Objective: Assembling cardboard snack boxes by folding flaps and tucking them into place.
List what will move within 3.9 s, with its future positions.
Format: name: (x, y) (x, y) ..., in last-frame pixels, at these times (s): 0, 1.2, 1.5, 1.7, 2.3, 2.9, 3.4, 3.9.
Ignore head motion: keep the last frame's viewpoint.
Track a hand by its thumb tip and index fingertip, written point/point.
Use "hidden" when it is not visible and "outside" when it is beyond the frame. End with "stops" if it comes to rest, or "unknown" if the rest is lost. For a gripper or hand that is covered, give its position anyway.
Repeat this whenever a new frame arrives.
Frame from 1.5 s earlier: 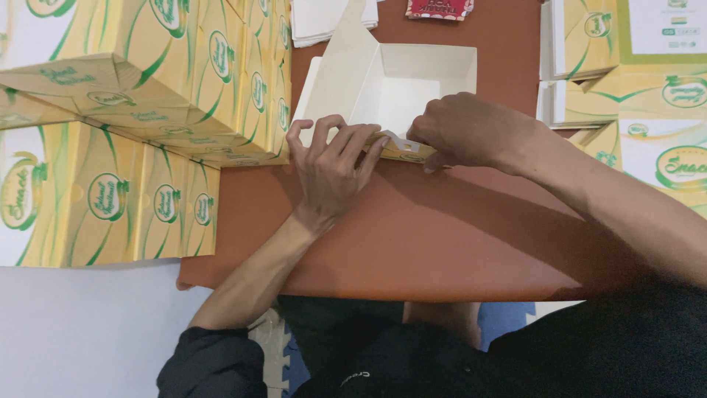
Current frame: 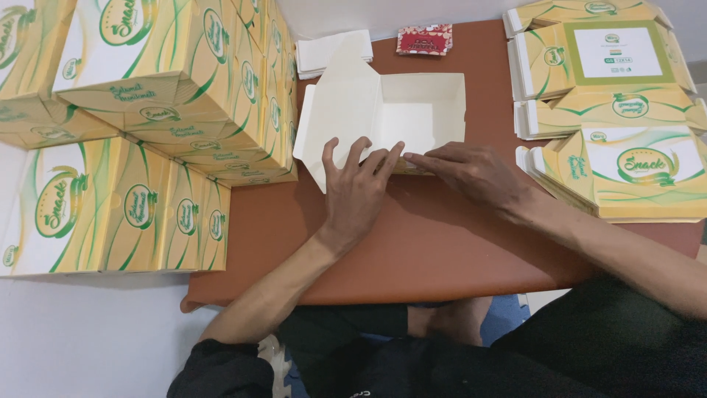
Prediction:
yellow Snack cardboard box: (403, 124) (400, 124) (402, 126) (400, 124) (405, 158) stops
red patterned card: (423, 41) (423, 41) (423, 41) (423, 41) (423, 41) (425, 41) (406, 66) (378, 180)
left hand: (386, 165)/(403, 145) (393, 164)/(394, 152) (393, 166)/(398, 159) (390, 166)/(399, 159) (367, 158)/(371, 166) (355, 152)/(355, 165) (352, 149)/(352, 160) (360, 153)/(357, 165)
right hand: (429, 165)/(412, 160) (420, 165)/(415, 164) (424, 167)/(417, 165) (428, 169)/(420, 166) (477, 78)/(476, 66) (459, 61)/(437, 53) (461, 57)/(453, 46) (404, 88)/(396, 90)

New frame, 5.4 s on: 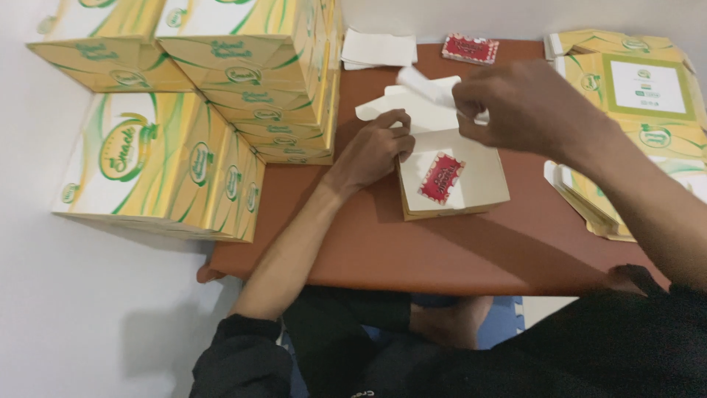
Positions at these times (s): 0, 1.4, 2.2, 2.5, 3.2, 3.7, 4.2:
yellow Snack cardboard box: (447, 161) (453, 130) (452, 137) (449, 137) (459, 125) (451, 120) (449, 120)
white paper napkin: (433, 91) (461, 141) (461, 141) (461, 141) hidden hidden hidden
left hand: (402, 149)/(400, 156) (392, 109)/(379, 69) (404, 117)/(405, 79) (403, 124)/(415, 96) (424, 147)/(429, 103) (427, 142)/(444, 125) (426, 142)/(442, 126)
right hand: (471, 110)/(477, 111) (520, 102)/(531, 56) (510, 119)/(513, 83) (501, 128)/(507, 100) (491, 151)/(487, 113) (475, 144)/(467, 131) (470, 144)/(462, 133)

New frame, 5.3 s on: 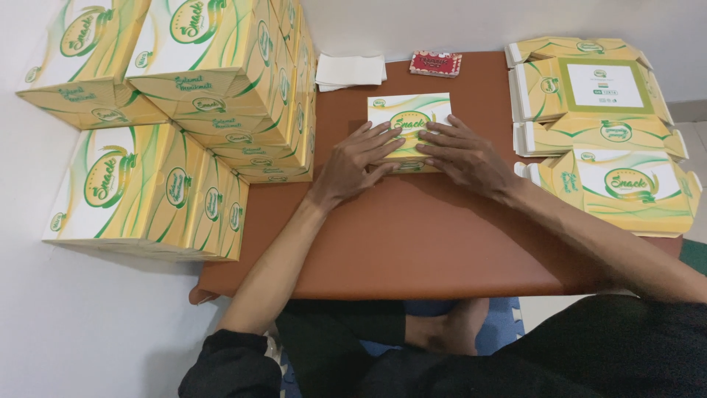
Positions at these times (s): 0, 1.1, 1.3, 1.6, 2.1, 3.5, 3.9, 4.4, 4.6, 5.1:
yellow Snack cardboard box: (409, 130) (425, 139) (437, 100) (250, 143) (98, 159) stops
yellow Snack cardboard box blank: (608, 133) (608, 133) (608, 133) (608, 133) (608, 133) (591, 133) (585, 130) (597, 110) (586, 125) (590, 129)
left hand: (400, 167)/(405, 137) (370, 151)/(375, 123) (376, 159)/(384, 138) (375, 178)/(374, 178) (360, 165)/(362, 170) (393, 166)/(398, 153) (391, 165)/(400, 153) (388, 166)/(399, 153) stops
right hand: (424, 159)/(417, 148) (428, 179)/(459, 133) (449, 155)/(479, 103) (279, 233)/(275, 144) (115, 222)/(103, 143) (539, 86)/(557, 96) (546, 80)/(567, 82) (599, 40)/(607, 29) (558, 65)/(568, 49) (523, 106)/(546, 73)

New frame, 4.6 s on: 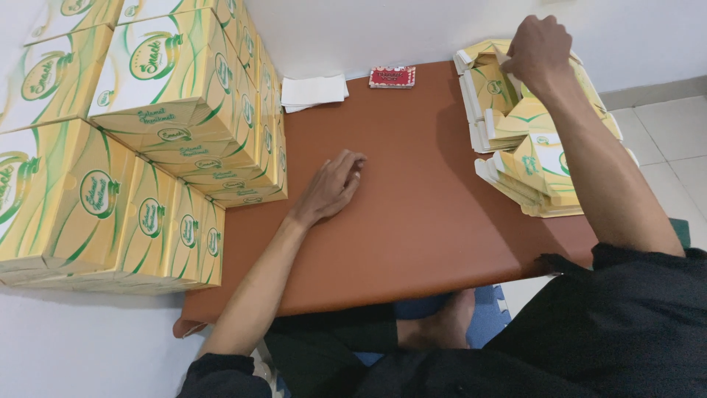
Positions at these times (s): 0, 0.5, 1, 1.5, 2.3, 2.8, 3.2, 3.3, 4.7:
yellow Snack cardboard box blank: (539, 117) (542, 120) (542, 114) (538, 102) (555, 75) (541, 68) (519, 73) (513, 74) (394, 178)
left hand: (356, 177)/(364, 161) (354, 177)/(364, 160) (354, 178)/(363, 162) (353, 176)/(363, 162) (351, 175)/(364, 161) (353, 174)/(366, 160) (345, 156)/(342, 126) (335, 150)/(329, 117) (385, 203)/(385, 158)
right hand: (506, 64)/(513, 48) (478, 105)/(496, 72) (493, 104)/(490, 84) (506, 57)/(502, 48) (521, 38)/(534, 35) (508, 28)/(512, 28) unknown

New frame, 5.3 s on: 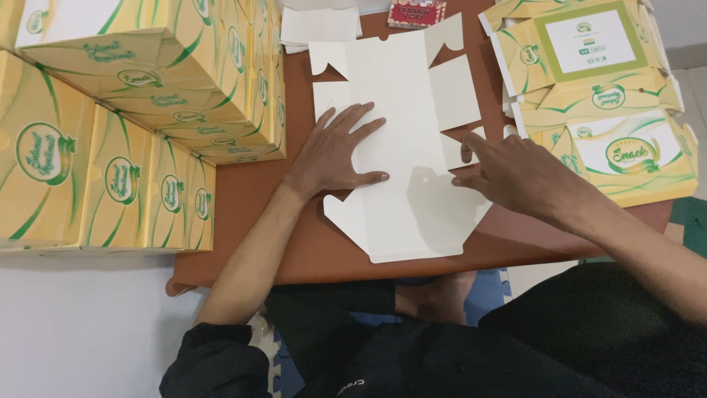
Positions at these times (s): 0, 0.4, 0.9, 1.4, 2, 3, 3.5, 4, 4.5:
left hand: (387, 180)/(385, 123) (386, 180)/(384, 124) (386, 181)/(381, 124) (376, 177)/(377, 131) (341, 192)/(383, 145) (388, 222)/(396, 184) (383, 228)/(407, 190) (374, 203)/(354, 208) (389, 221)/(367, 208)
right hand: (464, 178)/(474, 159) (460, 176)/(459, 176) (450, 205)/(436, 191) (447, 220)/(438, 203) (452, 234)/(442, 205) (450, 237)/(441, 205) (452, 245)/(431, 200) (431, 227)/(448, 207) (431, 272)/(463, 225)

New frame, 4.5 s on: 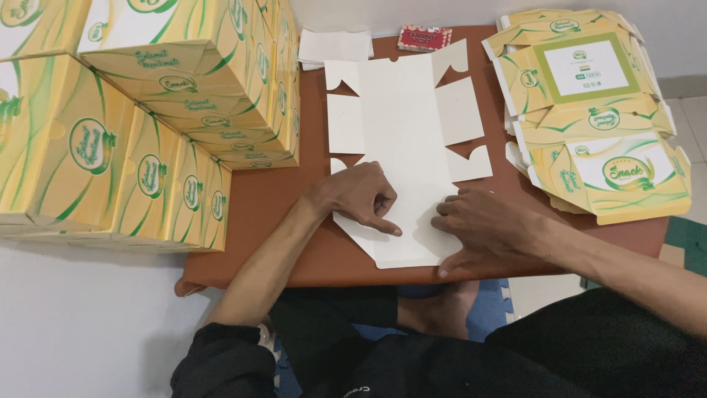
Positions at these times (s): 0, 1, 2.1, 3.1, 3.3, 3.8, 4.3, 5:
left hand: (394, 231)/(374, 218) (398, 257)/(380, 219) (362, 140)/(343, 161) (376, 177)/(378, 165) (380, 181)/(382, 166) (394, 169)/(387, 152) (368, 163)/(353, 166) (355, 256)/(390, 206)
right hand: (435, 281)/(466, 237) (425, 254)/(456, 233) (435, 177)/(424, 174) (428, 187)/(427, 178) (426, 188)/(427, 178) (427, 185)/(415, 157) (460, 156)/(470, 159) (522, 227)/(456, 192)

